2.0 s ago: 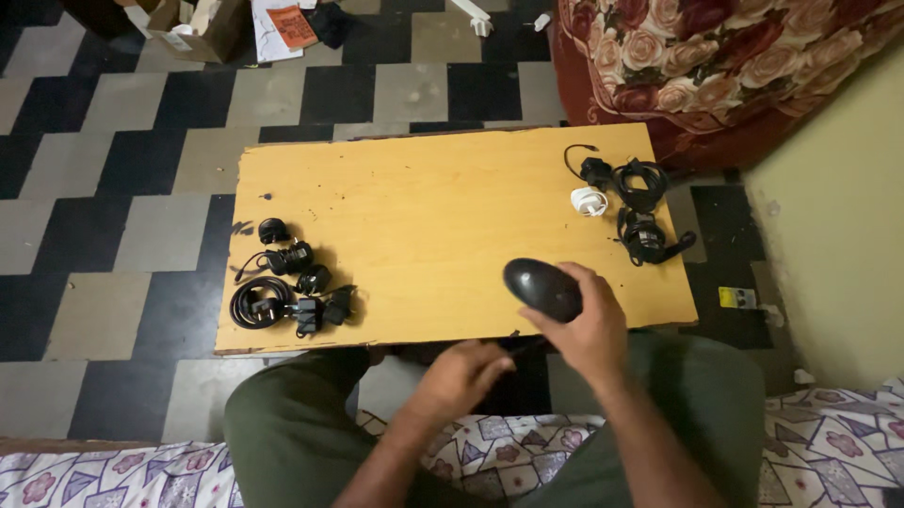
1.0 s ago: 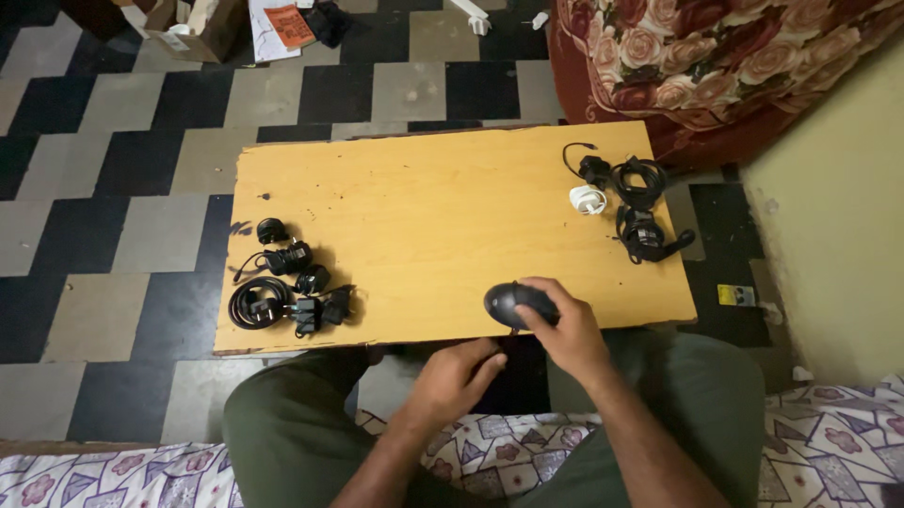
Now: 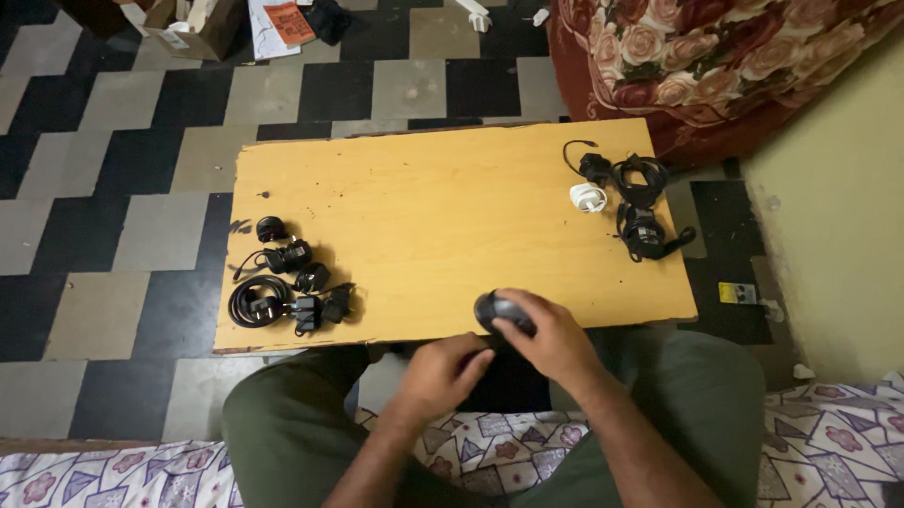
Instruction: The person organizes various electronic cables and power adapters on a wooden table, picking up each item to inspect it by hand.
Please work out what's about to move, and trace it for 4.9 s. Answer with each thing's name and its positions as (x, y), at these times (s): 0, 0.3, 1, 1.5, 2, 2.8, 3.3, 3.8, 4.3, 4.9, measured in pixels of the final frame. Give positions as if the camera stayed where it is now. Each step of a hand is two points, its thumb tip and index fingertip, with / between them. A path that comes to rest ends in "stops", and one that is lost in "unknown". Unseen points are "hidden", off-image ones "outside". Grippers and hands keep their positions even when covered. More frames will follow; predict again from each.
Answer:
black wired computer mouse: (504, 315) (490, 357) (483, 369) (504, 329) (505, 311) (516, 301) (481, 325) (475, 319) (450, 317) (327, 198)
left hand: (489, 356)/(484, 350) (468, 334)/(470, 334) (465, 330)/(468, 342) (477, 345)/(468, 352) (489, 342)/(489, 359) (494, 362)/(479, 370) (470, 335)/(479, 351) (452, 334)/(460, 328) (443, 316)/(453, 319) (328, 206)/(317, 171)
right hand: (498, 324)/(501, 293) (508, 343)/(492, 327) (500, 355)/(486, 340) (500, 340)/(497, 309) (528, 307)/(525, 285) (518, 306)/(522, 280) (497, 332)/(498, 303) (478, 334)/(489, 299) (468, 340)/(466, 309) (459, 348)/(459, 304)

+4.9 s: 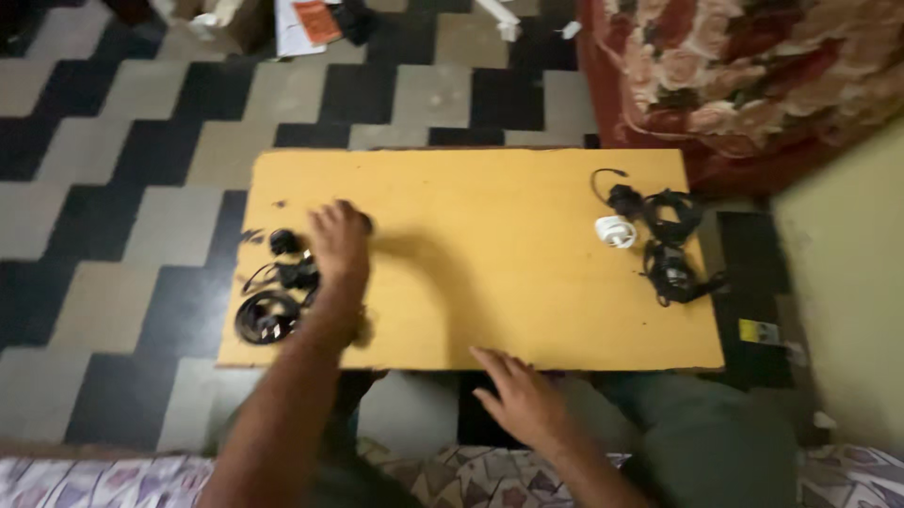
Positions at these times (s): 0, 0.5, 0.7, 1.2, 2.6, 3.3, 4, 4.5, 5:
black wired computer mouse: (350, 229) (323, 227) (322, 227) (309, 235) stops
left hand: (350, 231)/(341, 195) (328, 244)/(329, 211) (341, 242)/(343, 208) (491, 457)/(491, 394) (504, 433)/(501, 399) (495, 429)/(496, 395) (498, 429)/(494, 400) (482, 425)/(483, 403) (475, 423)/(481, 399)
right hand: (477, 393)/(479, 346) (479, 399)/(477, 346) (484, 399)/(482, 348) (505, 410)/(488, 351) (504, 401)/(483, 384) (507, 403)/(486, 384) (546, 392)/(538, 379) (533, 395)/(526, 376) (524, 405)/(507, 384)

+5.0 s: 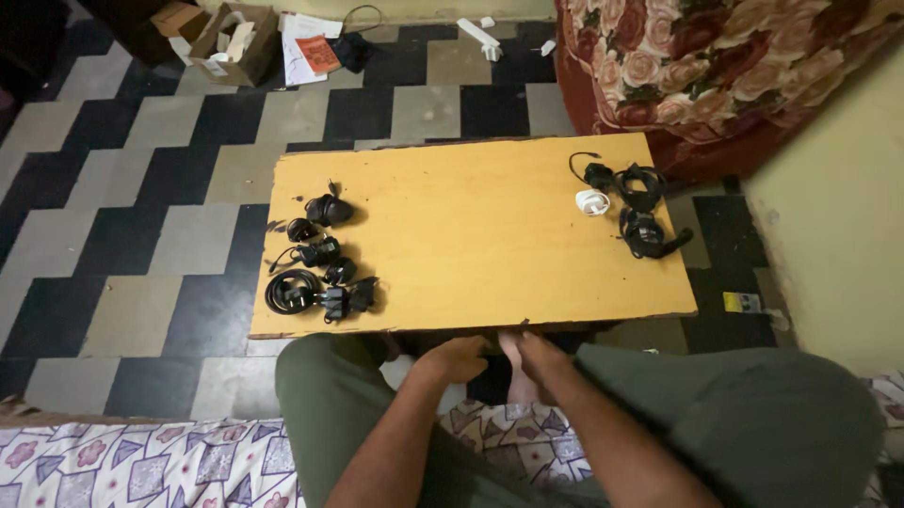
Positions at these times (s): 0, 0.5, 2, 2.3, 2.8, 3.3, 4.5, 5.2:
white charger with cable: (592, 202) (601, 203) (488, 304) (486, 298) (490, 299) (497, 308) (487, 299) (493, 305)
left hand: (484, 362)/(489, 345) (484, 364)/(489, 348) (488, 304)/(486, 291) (487, 301)/(482, 288) (491, 304)/(490, 289) (494, 313)/(497, 294) (489, 302)/(490, 289) (506, 322)/(500, 283)
right hand: (527, 355)/(512, 338) (574, 229)/(585, 214) (513, 300)/(509, 292) (510, 301)/(506, 301) (513, 300)/(513, 298) (509, 300)/(519, 296) (514, 300)/(512, 293) (512, 306)/(509, 306)

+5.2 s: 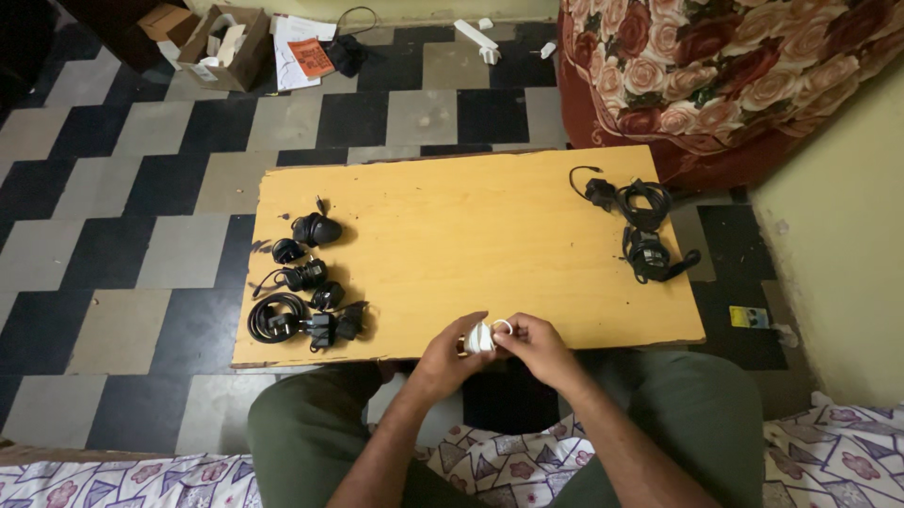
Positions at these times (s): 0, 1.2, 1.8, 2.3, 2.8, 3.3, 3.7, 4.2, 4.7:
white charger with cable: (479, 339) (482, 327) (566, 320) (527, 342) (503, 342) (503, 342) (540, 314) (516, 321) (547, 288)
left hand: (493, 358)/(486, 314) (481, 342)/(472, 308) (424, 342)/(420, 337) (460, 387)/(440, 365) (502, 371)/(503, 347) (496, 357)/(495, 354) (489, 347)/(486, 366) (502, 365)/(506, 379) (514, 385)/(512, 391)
right hand: (499, 337)/(496, 336) (506, 323)/(502, 322) (578, 288)/(572, 284) (514, 332)/(521, 321) (484, 342)/(503, 330) (496, 340)/(499, 324) (524, 317)/(536, 301) (520, 320)/(514, 307) (556, 287)/(553, 273)

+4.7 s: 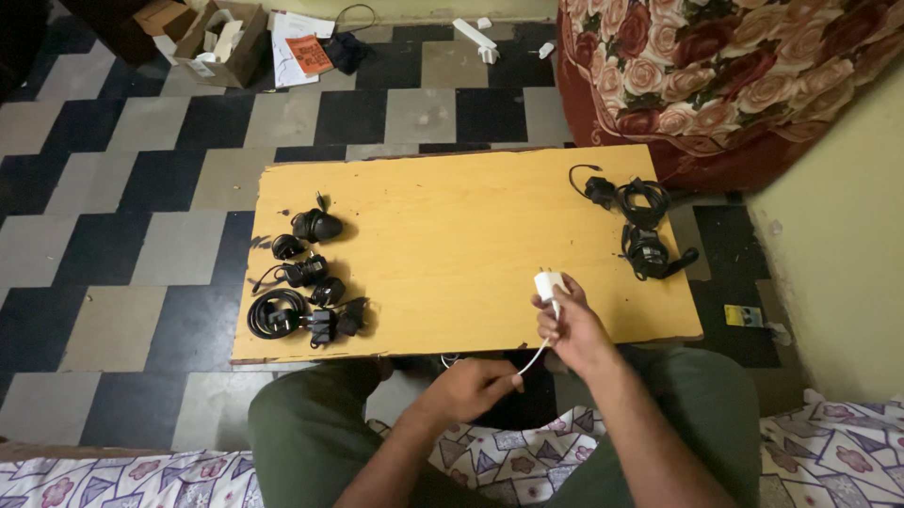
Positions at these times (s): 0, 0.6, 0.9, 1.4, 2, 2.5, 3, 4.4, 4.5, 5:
white charger with cable: (549, 286) (553, 288) (508, 370) (529, 319) (511, 348) (515, 329) (516, 313) (518, 301) (511, 318) (491, 323)
left hand: (517, 383)/(515, 389) (506, 375)/(503, 374) (484, 347)/(479, 342) (513, 367)/(506, 367) (492, 347)/(500, 348) (496, 356)/(492, 352) (506, 362)/(500, 364) (501, 355)/(493, 362) (490, 346)/(484, 345) (482, 335)/(491, 339)
right hand: (558, 285)/(555, 272) (546, 301)/(550, 267) (520, 374)/(503, 351) (533, 334)/(536, 314) (522, 360)/(516, 334) (525, 345)/(513, 316) (518, 330)/(522, 306) (522, 319)/(525, 296) (521, 333)/(515, 309) (500, 338)/(503, 313)

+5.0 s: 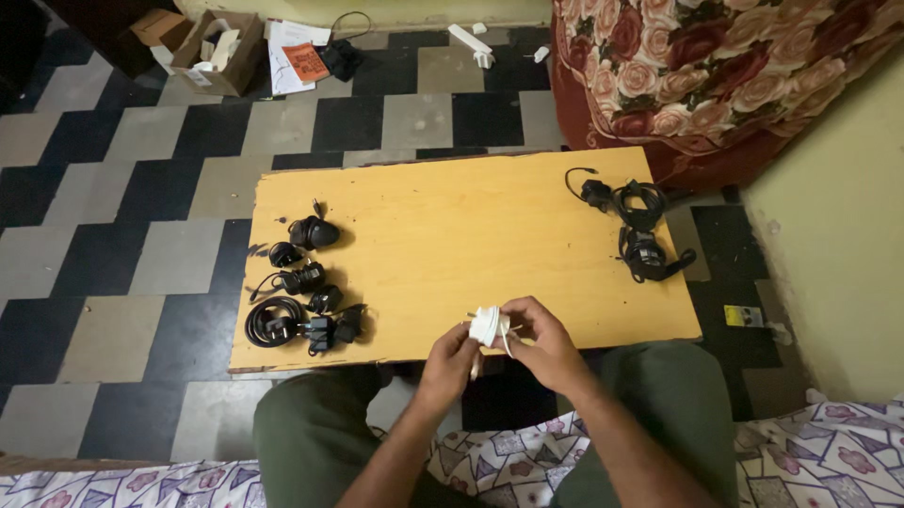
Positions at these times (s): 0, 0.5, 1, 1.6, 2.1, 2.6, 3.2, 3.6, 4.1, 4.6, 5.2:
white charger with cable: (487, 326) (477, 334) (441, 327) (353, 300) (326, 247) (342, 259) stops
black laptop power brick with cable: (644, 254) (644, 254) (644, 254) (644, 254) (644, 254) (644, 254) (646, 250) (532, 312) (476, 352) (483, 317) (608, 288)
left hand: (479, 338)/(488, 342) (461, 323)/(484, 327) (450, 338)/(441, 306) (377, 299)/(374, 276) (360, 274)/(346, 249) (374, 280)/(379, 245) (497, 410)/(500, 379) (478, 327)/(459, 301) (458, 322)/(475, 326) (485, 343)/(483, 328) (494, 366)/(499, 342)
right hand: (496, 341)/(500, 315) (489, 342)/(479, 323) (489, 348)/(484, 326) (481, 354)/(478, 319) (490, 352)/(486, 313) (532, 326)/(530, 293) (625, 264)/(665, 247) (531, 332)/(548, 299) (480, 384)/(475, 323) (508, 333)/(501, 311) (610, 281)/(613, 264)

